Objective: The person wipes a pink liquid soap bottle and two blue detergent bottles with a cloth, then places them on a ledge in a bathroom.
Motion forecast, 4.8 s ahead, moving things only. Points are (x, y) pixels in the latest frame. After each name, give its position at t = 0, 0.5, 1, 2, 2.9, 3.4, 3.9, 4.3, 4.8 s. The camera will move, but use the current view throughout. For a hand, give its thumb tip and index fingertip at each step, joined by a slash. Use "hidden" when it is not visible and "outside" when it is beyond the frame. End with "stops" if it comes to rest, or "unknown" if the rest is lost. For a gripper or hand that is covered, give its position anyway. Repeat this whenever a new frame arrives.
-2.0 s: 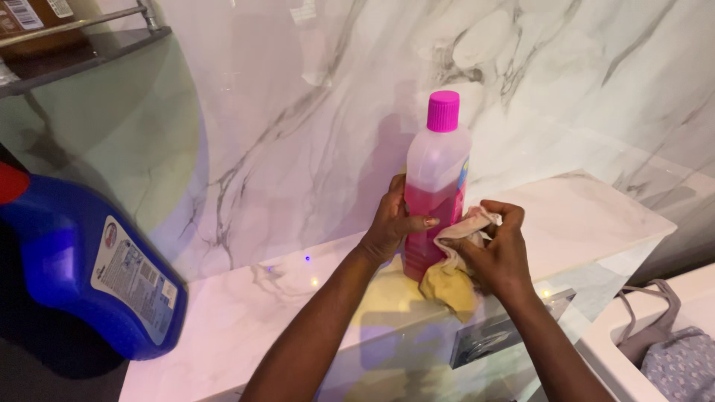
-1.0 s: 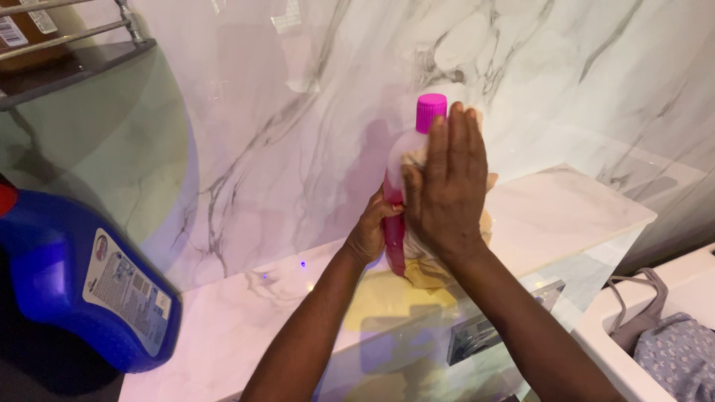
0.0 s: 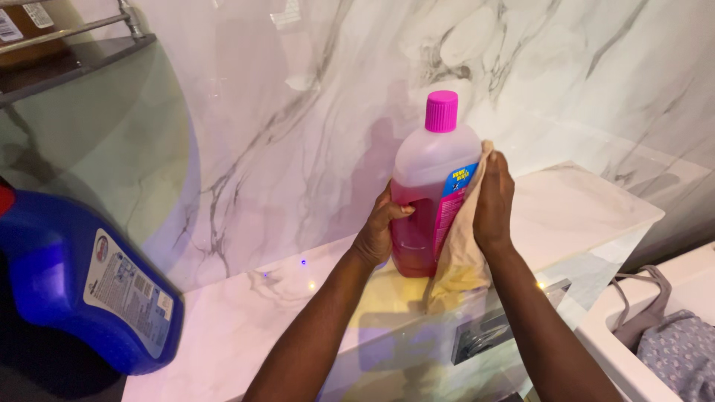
pink liquid soap bottle: (431, 190) (433, 191) (436, 188) (391, 164) (388, 163) (400, 179) (407, 183) (424, 185) (415, 192)
beige cloth: (460, 246) (465, 247) (460, 235) (440, 266) (472, 268) (488, 209) (488, 224) stops
left hand: (406, 207)/(423, 169) (406, 209)/(423, 169) (428, 203)/(434, 190) (379, 171)/(384, 168) (377, 180)/(384, 170) (391, 190)/(398, 185) (400, 193)/(405, 189) (424, 202)/(414, 182) (431, 238)/(380, 200)
right hand: (496, 154)/(470, 158) (501, 145)/(468, 165) (496, 149)/(471, 136) (470, 190)/(438, 181) (459, 206)/(443, 207) (508, 144)/(508, 136) (472, 192)/(472, 162) (430, 224)/(463, 174) (427, 236)/(422, 196)

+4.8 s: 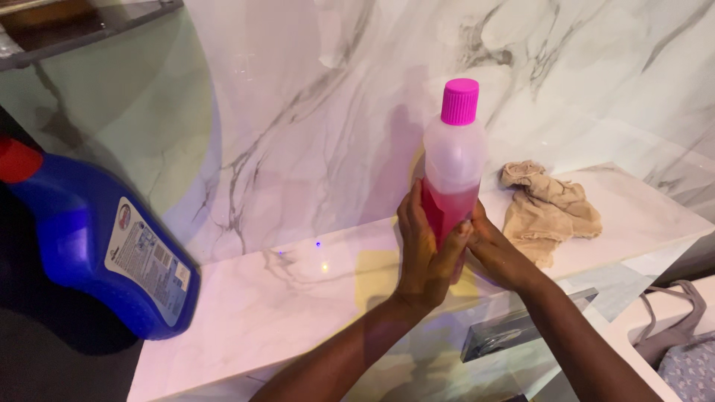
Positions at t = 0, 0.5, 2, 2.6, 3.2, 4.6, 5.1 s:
pink liquid soap bottle: (452, 179) (453, 186) (236, 221) (187, 230) (150, 238) (145, 241) (154, 237)
left hand: (465, 227)/(414, 183) (466, 250)/(413, 180) (280, 283)/(216, 222) (236, 292)/(173, 231) (198, 299)/(140, 236) (180, 294)/(142, 234) (192, 296)/(124, 253)
right hand: (460, 226)/(458, 184) (448, 274)/(449, 206) (283, 319)/(263, 215) (239, 331)/(216, 221) (205, 340)/(195, 220) (185, 345)/(187, 227) (194, 336)/(203, 228)

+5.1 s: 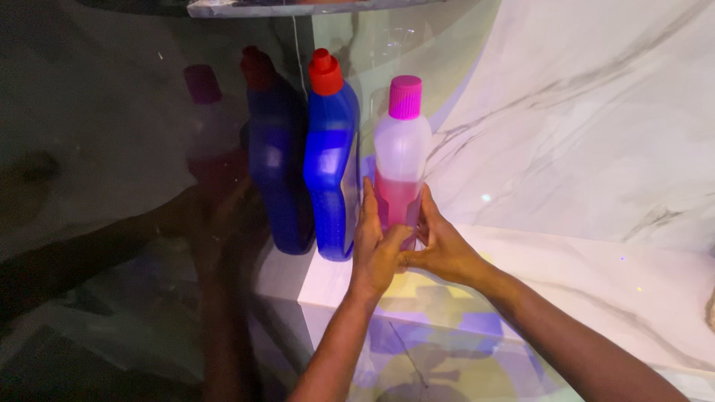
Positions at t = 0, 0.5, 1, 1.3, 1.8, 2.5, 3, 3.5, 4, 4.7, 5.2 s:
pink liquid soap bottle: (401, 170) (402, 168) (394, 169) (393, 169) (388, 168) (386, 164) (384, 164) (386, 183) stops
left hand: (405, 227)/(365, 177) (412, 226)/(369, 178) (401, 226)/(361, 176) (400, 228)/(361, 177) (396, 229)/(354, 182) (394, 224)/(355, 180) (402, 222)/(353, 180) (412, 244)/(377, 207) (551, 288)/(518, 228) (545, 302)/(517, 255) (531, 300)/(510, 254)
right hand: (393, 259)/(418, 178) (406, 259)/(419, 192) (396, 258)/(417, 195) (395, 257)/(420, 197) (394, 257)/(415, 197) (396, 252)/(414, 190) (396, 252)/(408, 189) (438, 248)/(459, 190) (564, 292)/(574, 245) (559, 303)/(559, 260) (549, 299)/(552, 260)

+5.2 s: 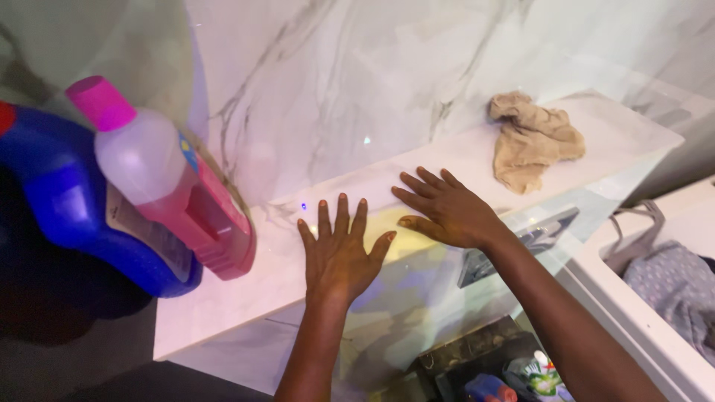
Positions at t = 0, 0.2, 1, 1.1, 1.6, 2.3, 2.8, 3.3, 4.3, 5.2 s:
left hand: (391, 234)/(361, 199) (389, 237)/(361, 199) (395, 240)/(357, 218) (405, 245)/(373, 210) (458, 289)/(430, 252) (524, 376)/(487, 337) outside/(514, 388) outside outside outside
right hand: (405, 224)/(395, 188) (402, 226)/(396, 190) (427, 222)/(425, 199) (430, 226)/(430, 201) (471, 285)/(474, 240) (579, 375)/(578, 337) outside/(579, 401) outside outside outside

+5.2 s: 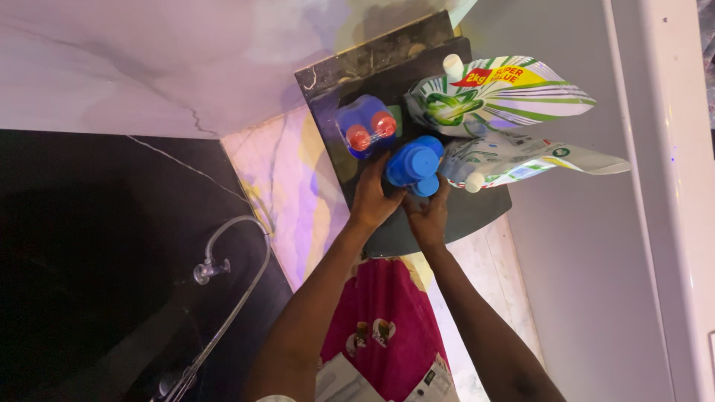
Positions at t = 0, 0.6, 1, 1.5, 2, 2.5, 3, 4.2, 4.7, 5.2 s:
twin pack of blue detergent bottles: (413, 166) (410, 175) (405, 191) (404, 192) (408, 186) (407, 191) (378, 202) (263, 241) (241, 204) (87, 119)
left hand: (404, 188)/(386, 151) (404, 194)/(385, 161) (400, 210)/(380, 181) (406, 211)/(380, 162) (411, 208)/(391, 160) (411, 208)/(392, 155) (393, 218)/(368, 150) (340, 242)/(297, 132) (310, 245)/(271, 103) (285, 215)/outside
right hand: (402, 198)/(437, 173) (403, 195)/(434, 171) (402, 204)/(427, 173) (406, 216)/(425, 174) (404, 207)/(420, 168) (408, 208)/(429, 167) (393, 217)/(409, 170) (336, 230)/(351, 184) (338, 223)/(379, 177) (335, 197)/(402, 115)

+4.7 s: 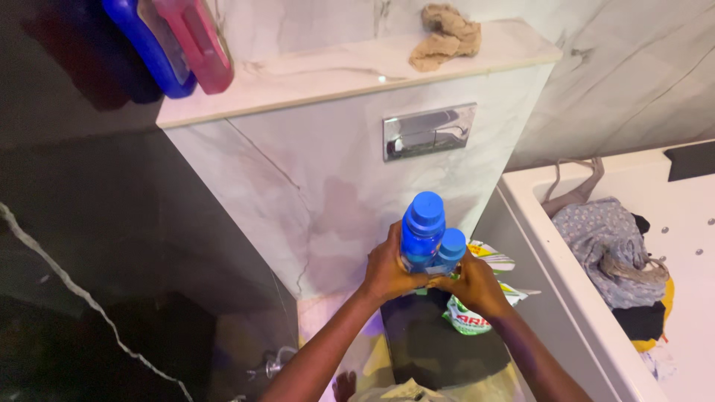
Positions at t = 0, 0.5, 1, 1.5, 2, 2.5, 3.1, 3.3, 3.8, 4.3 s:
twin pack of blue detergent bottles: (429, 237) (436, 199) (434, 67) outside outside outside outside outside outside outside
left hand: (434, 279)/(409, 221) (436, 246)/(418, 186) (427, 136)/(404, 47) (405, 4)/outside outside outside outside outside outside outside
right hand: (433, 285)/(447, 257) (441, 252)/(458, 217) (432, 150)/(460, 108) (412, 28)/outside outside outside outside outside outside outside

